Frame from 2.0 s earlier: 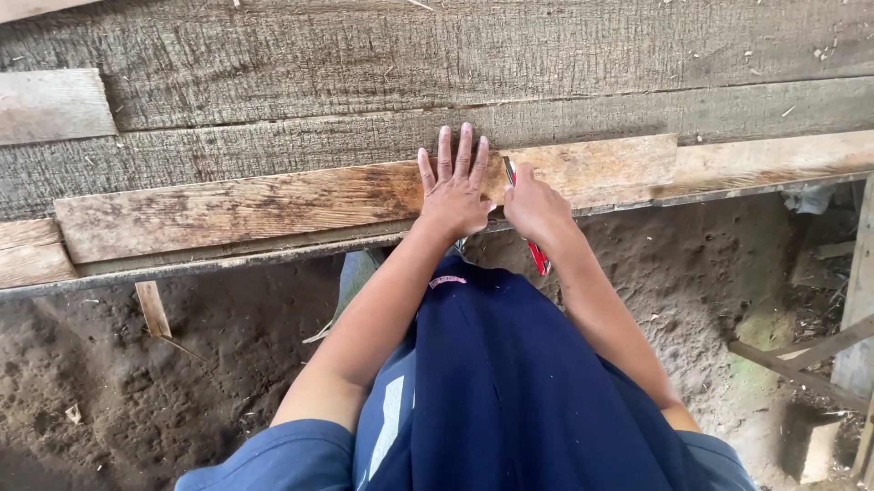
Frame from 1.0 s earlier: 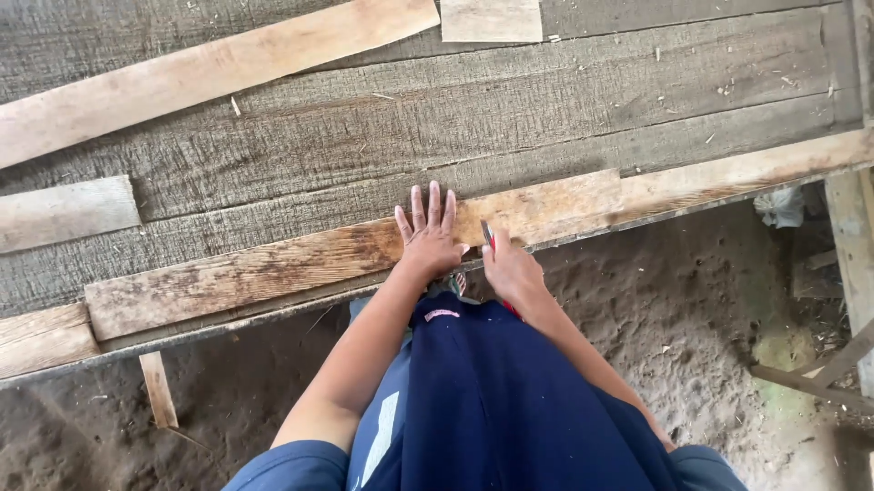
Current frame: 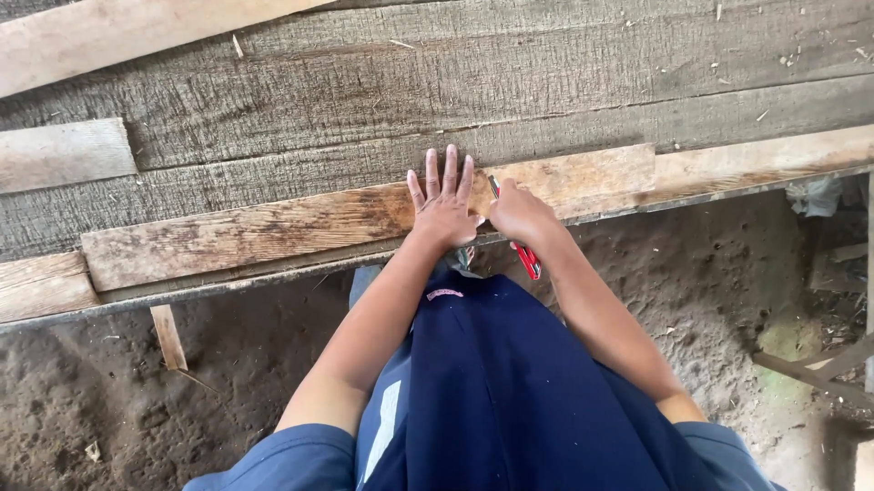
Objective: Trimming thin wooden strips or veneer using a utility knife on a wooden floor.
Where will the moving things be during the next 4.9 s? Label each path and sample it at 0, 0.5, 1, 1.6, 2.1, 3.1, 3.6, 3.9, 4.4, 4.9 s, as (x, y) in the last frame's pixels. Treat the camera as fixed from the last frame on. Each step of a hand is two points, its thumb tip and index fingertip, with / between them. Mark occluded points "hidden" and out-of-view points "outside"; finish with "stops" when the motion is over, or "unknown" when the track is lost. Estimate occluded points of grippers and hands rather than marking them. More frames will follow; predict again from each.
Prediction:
red utility knife: (515, 232) (515, 263) (508, 239) (503, 229) (514, 240) (503, 233) (505, 233) (511, 237) (515, 274) (645, 193)
right hand: (498, 203)/(506, 200) (502, 236)/(509, 238) (499, 223)/(506, 229) (489, 203)/(501, 206) (495, 213)/(503, 210) (493, 201)/(501, 204) (485, 203)/(495, 203) (493, 209)/(503, 203) (496, 248)/(507, 247) (634, 194)/(648, 182)

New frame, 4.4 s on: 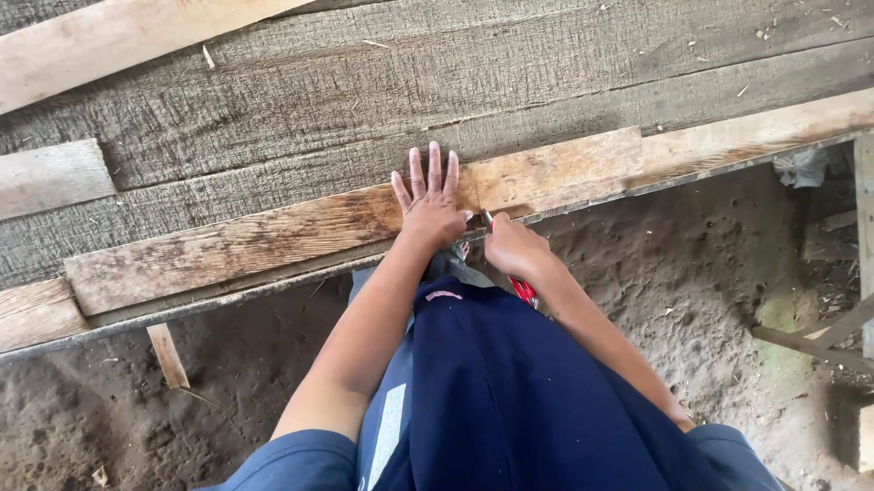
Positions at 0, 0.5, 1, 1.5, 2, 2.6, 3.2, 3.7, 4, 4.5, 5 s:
red utility knife: (509, 262) (635, 171) (713, 169) (749, 77) (478, 178) (449, 173) (463, 178) (460, 176) (435, 179) (364, 148) (364, 148)
dark-stained veneer strip: (273, 239) (273, 239) (273, 239) (273, 239) (271, 225) (254, 220) (255, 229) (250, 230) (244, 230) (95, 244) (95, 244)
short tan veneer piece: (560, 169) (560, 169) (593, 166) (581, 57) outside outside outside outside outside outside outside
left hand: (467, 212)/(449, 155) (469, 216)/(460, 163) (466, 201)/(461, 160) (462, 205)/(457, 165) (339, 206)/(326, 169) (285, 215)/(251, 189) (230, 225)/(193, 200) (219, 231)/(179, 211) (213, 231)/(173, 206) (214, 229)/(180, 203) (206, 236)/(178, 219)
right hand: (489, 237)/(500, 235) (623, 173)/(636, 160) (680, 150)/(690, 155) (701, 53)/(711, 60) (462, 197)/(458, 157) (450, 196)/(448, 159) (455, 190)/(457, 162) (456, 191)/(460, 160) (435, 175)/(429, 152) (404, 84)/(409, 48) (446, 52)/outside

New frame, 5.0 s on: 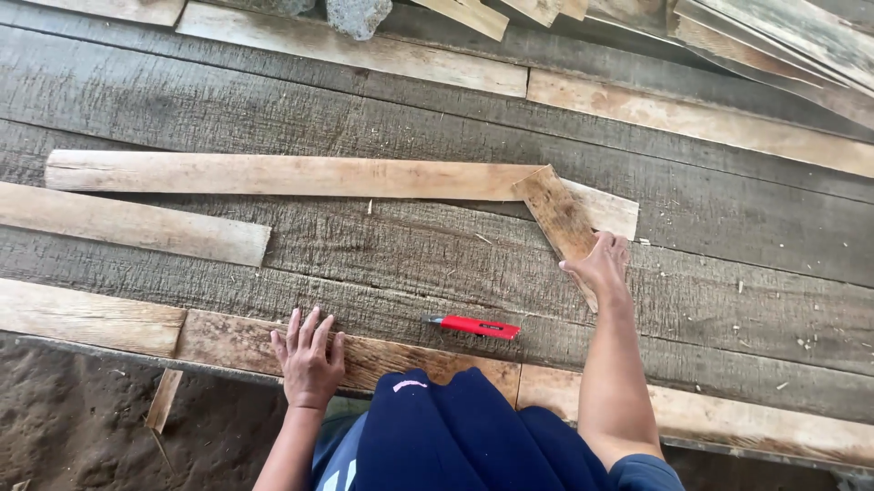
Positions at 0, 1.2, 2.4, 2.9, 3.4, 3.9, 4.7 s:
short tan veneer piece: (567, 232) (447, 142) (222, 177) (217, 204) (288, 161) (359, 147) outside
small pale veneer rectangle: (605, 211) (487, 179) hidden hidden hidden hidden hidden
long tan veneer strip: (300, 176) (300, 176) (118, 157) (182, 189) (268, 165) (337, 129) outside
pale grayish veneer strip: (130, 225) (130, 225) (130, 225) outside (71, 122) (143, 57) outside
left hand: (341, 338)/(329, 319) (433, 199)/(418, 198) (209, 210)/(194, 205) (191, 218)/(182, 227) (231, 176)/(240, 169) (334, 155)/(322, 148) outside
right hand: (562, 268)/(601, 237) (473, 177)/(474, 141) (241, 197)/(250, 169) (228, 229)/(237, 210) (293, 179)/(304, 160) (340, 157)/(333, 140) outside

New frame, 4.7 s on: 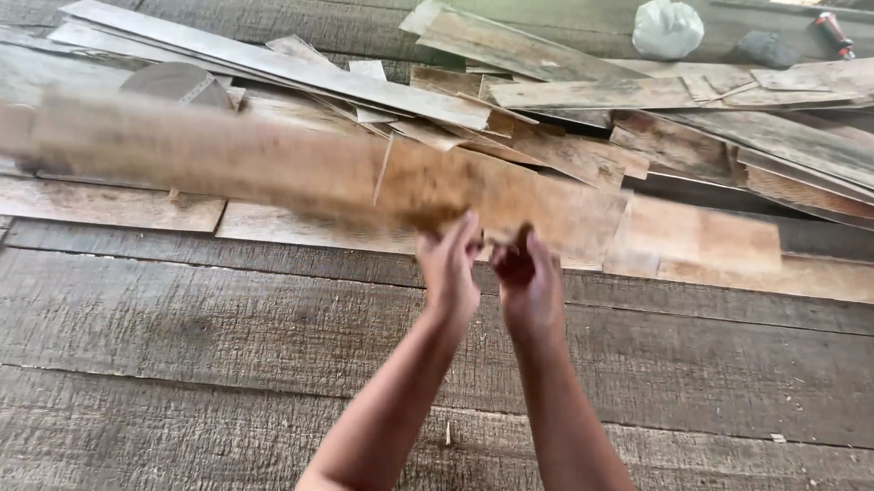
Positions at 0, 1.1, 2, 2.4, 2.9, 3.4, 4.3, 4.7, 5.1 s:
left hand: (473, 218)/(449, 213) outside outside outside outside outside outside/(132, 478) outside/(119, 474) outside/(196, 472)
right hand: (533, 244)/(521, 240) outside outside outside outside outside/(221, 466) outside/(203, 471) outside outside

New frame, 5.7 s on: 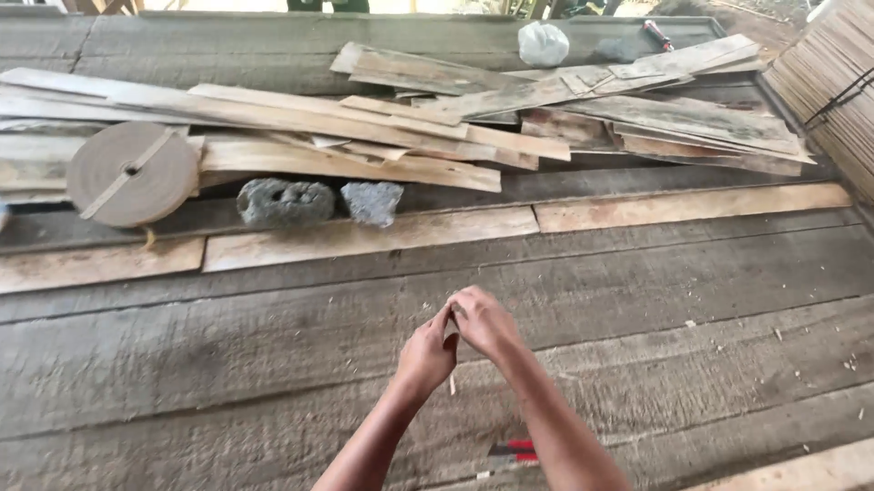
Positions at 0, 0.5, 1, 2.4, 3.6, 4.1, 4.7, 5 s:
red utility knife: (519, 450) hidden hidden hidden outside outside outside outside
long tan veneer strip: (382, 120) (382, 120) (433, 142) (186, 369) (22, 475) outside outside outside
left hand: (451, 340)/(449, 306) (500, 170)/(491, 159) (494, 142)/(490, 155) (306, 399)/(302, 388) outside outside outside outside
right hand: (459, 317)/(452, 310) (538, 170)/(538, 147) (570, 164)/(568, 154) (474, 478)/(463, 455) outside outside outside outside

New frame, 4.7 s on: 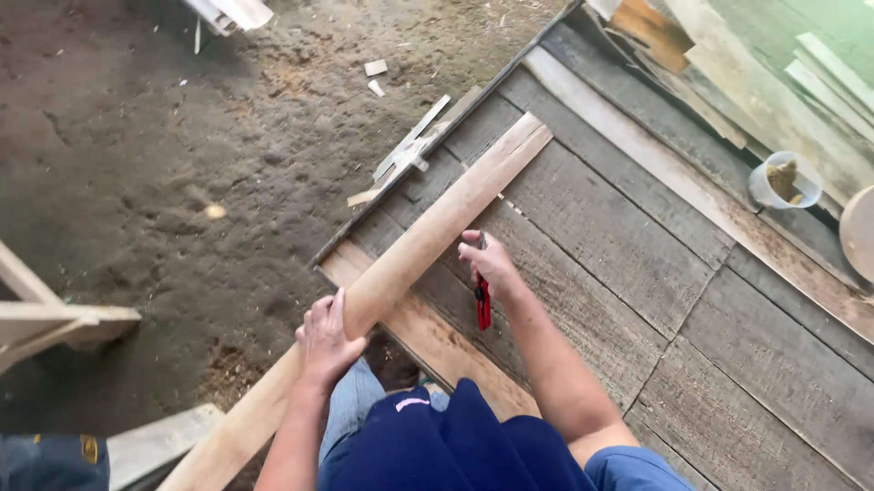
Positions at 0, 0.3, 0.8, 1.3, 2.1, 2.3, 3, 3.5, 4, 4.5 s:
red utility knife: (482, 286) (465, 279) (482, 263) (476, 237) (390, 277) (382, 277) (371, 277) (377, 276) (398, 286) (415, 291)
long tan veneer strip: (369, 300) (373, 285) (379, 280) (385, 275) (384, 258) (390, 256) (387, 255) (393, 250) (392, 259) (391, 263)
left hand: (363, 343)/(342, 290) (366, 337)/(339, 283) (377, 324)/(350, 273) (393, 319)/(358, 274) (385, 302)/(365, 280) (389, 304)/(366, 277) (374, 303)/(365, 279) (389, 296)/(369, 278) (394, 300)/(370, 279) (395, 300)/(372, 279)
right hand: (461, 246)/(468, 235) (451, 236)/(454, 231) (460, 226)/(492, 199) (466, 228)/(473, 197) (387, 284)/(393, 277) (379, 281)/(386, 279) (378, 284)/(384, 281) (385, 283)/(393, 279) (407, 295)/(415, 293) (418, 298)/(428, 297)

